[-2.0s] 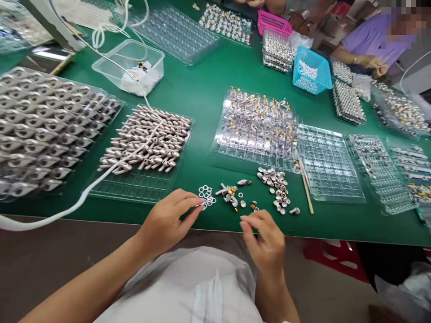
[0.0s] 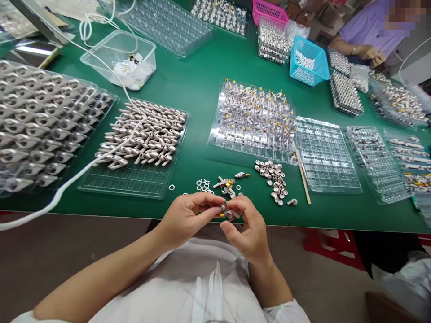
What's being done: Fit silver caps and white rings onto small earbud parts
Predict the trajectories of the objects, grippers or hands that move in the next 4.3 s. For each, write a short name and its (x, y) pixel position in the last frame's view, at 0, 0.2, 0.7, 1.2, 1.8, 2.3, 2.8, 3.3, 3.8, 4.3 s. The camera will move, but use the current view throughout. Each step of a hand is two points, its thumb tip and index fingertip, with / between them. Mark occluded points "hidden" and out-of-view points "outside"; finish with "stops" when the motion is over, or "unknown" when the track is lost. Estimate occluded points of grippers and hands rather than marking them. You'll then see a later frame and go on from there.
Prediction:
silver earbud part with orange tab: (229, 214) (226, 208) (229, 210) (229, 213) (228, 218) (226, 222) (226, 221) (229, 222) (234, 229) (233, 228)
left hand: (221, 209)/(224, 205) (217, 210)/(220, 205) (223, 211)/(229, 207) (224, 210)/(228, 212) (224, 221)/(224, 218) (222, 226)/(224, 224) (221, 223)/(223, 223) (223, 226)/(233, 219) (228, 223)/(237, 222) (231, 223)/(234, 225)
right hand: (224, 222)/(227, 208) (227, 213)/(227, 208) (233, 210)/(232, 215) (231, 206)/(230, 212) (235, 224)/(227, 221) (233, 224)/(226, 218) (229, 224)/(226, 222) (233, 220)/(231, 219) (236, 224)/(234, 225) (235, 223)/(231, 225)

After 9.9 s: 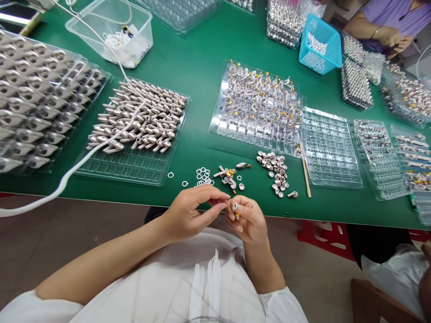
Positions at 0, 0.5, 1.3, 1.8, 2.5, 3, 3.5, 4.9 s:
silver earbud part with orange tab: (236, 211) (231, 210) (243, 218) (266, 216) (259, 210) (247, 205) (236, 205) (236, 206)
small white ring: (235, 207) (231, 205) (242, 215) (266, 213) (259, 208) (247, 203) hidden hidden
round silver cap: (241, 186) (241, 186) (241, 186) (241, 186) (249, 194) (236, 198) (234, 202) (234, 203)
left hand: (223, 204)/(230, 202) (224, 208)/(230, 209) (198, 176)/(201, 178) (243, 190)/(244, 183) (247, 194)/(249, 193) (238, 202)/(241, 197) (235, 207)/(238, 201) (234, 207)/(236, 205)
right hand: (237, 206)/(234, 213) (234, 206)/(231, 210) (244, 213)/(242, 218) (269, 211)/(267, 216) (263, 210)/(260, 212) (251, 204)/(249, 209) (240, 204)/(240, 211) (239, 204)/(239, 202)

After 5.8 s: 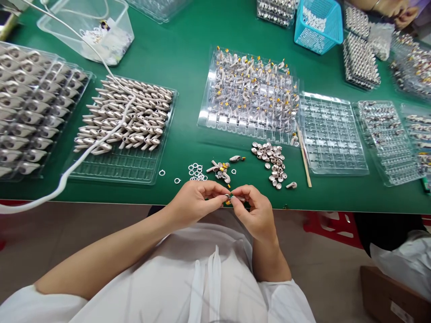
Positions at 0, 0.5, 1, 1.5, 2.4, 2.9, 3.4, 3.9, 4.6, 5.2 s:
round silver cap: (228, 196) (228, 196) (226, 195) (224, 194) (226, 195) (225, 199) (225, 197) (224, 206) (227, 201) (225, 195)
left hand: (228, 199)/(231, 198) (227, 200)/(234, 195) (222, 199)/(230, 196) (222, 197)/(228, 196) (228, 197)/(229, 191) (226, 198)/(226, 199) (225, 196)/(226, 197) (224, 201)/(225, 205) (219, 198)/(228, 190) (221, 199)/(229, 190)
right hand: (234, 200)/(233, 197) (234, 200)/(231, 199) (231, 199)/(228, 203) (228, 199)/(221, 199) (231, 204)/(229, 198) (236, 202)/(233, 195) (235, 200)/(235, 194) (235, 199)/(234, 195) (229, 199)/(226, 194) (234, 197)/(231, 194)

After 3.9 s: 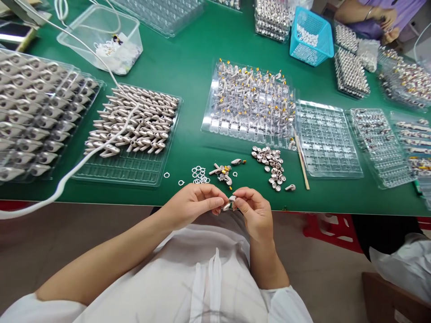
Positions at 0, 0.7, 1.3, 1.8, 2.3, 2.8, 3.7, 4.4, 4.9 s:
round silver cap: (226, 206) (229, 202) (227, 196) (228, 196) (229, 197) (227, 198) hidden hidden hidden
left hand: (227, 201)/(227, 205) (222, 198)/(231, 191) (223, 199)/(231, 191) (227, 198)/(231, 193) (227, 201)/(231, 196) stops
right hand: (237, 199)/(236, 196) (232, 200)/(228, 195) (236, 198)/(233, 194) (236, 204)/(233, 198) (236, 203)/(236, 198) (233, 206)/(233, 204) stops

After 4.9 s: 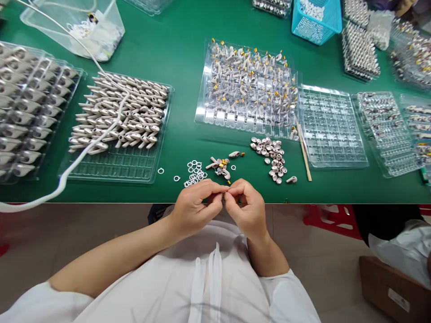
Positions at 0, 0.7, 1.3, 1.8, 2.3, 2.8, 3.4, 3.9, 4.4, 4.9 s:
round silver cap: hidden (225, 197) (233, 190) (225, 191) (224, 194) (225, 200) stops
left hand: (219, 194)/(229, 192) (222, 187)/(229, 185) (225, 190)/(229, 191) (226, 191)/(226, 195) (226, 195)/(225, 200) (228, 196)/(222, 206) (228, 193)/(220, 204) (232, 193)/(220, 205) (224, 199)/(232, 197) (219, 201)/(228, 202)
right hand: (227, 195)/(230, 199) (230, 196)/(232, 192) (236, 197)/(235, 195) (230, 201)/(226, 193) (231, 201)/(223, 189) (232, 203)/(225, 197) (232, 203)/(226, 196) (230, 204)/(229, 199) (231, 201)/(232, 195) (232, 204)/(230, 193)

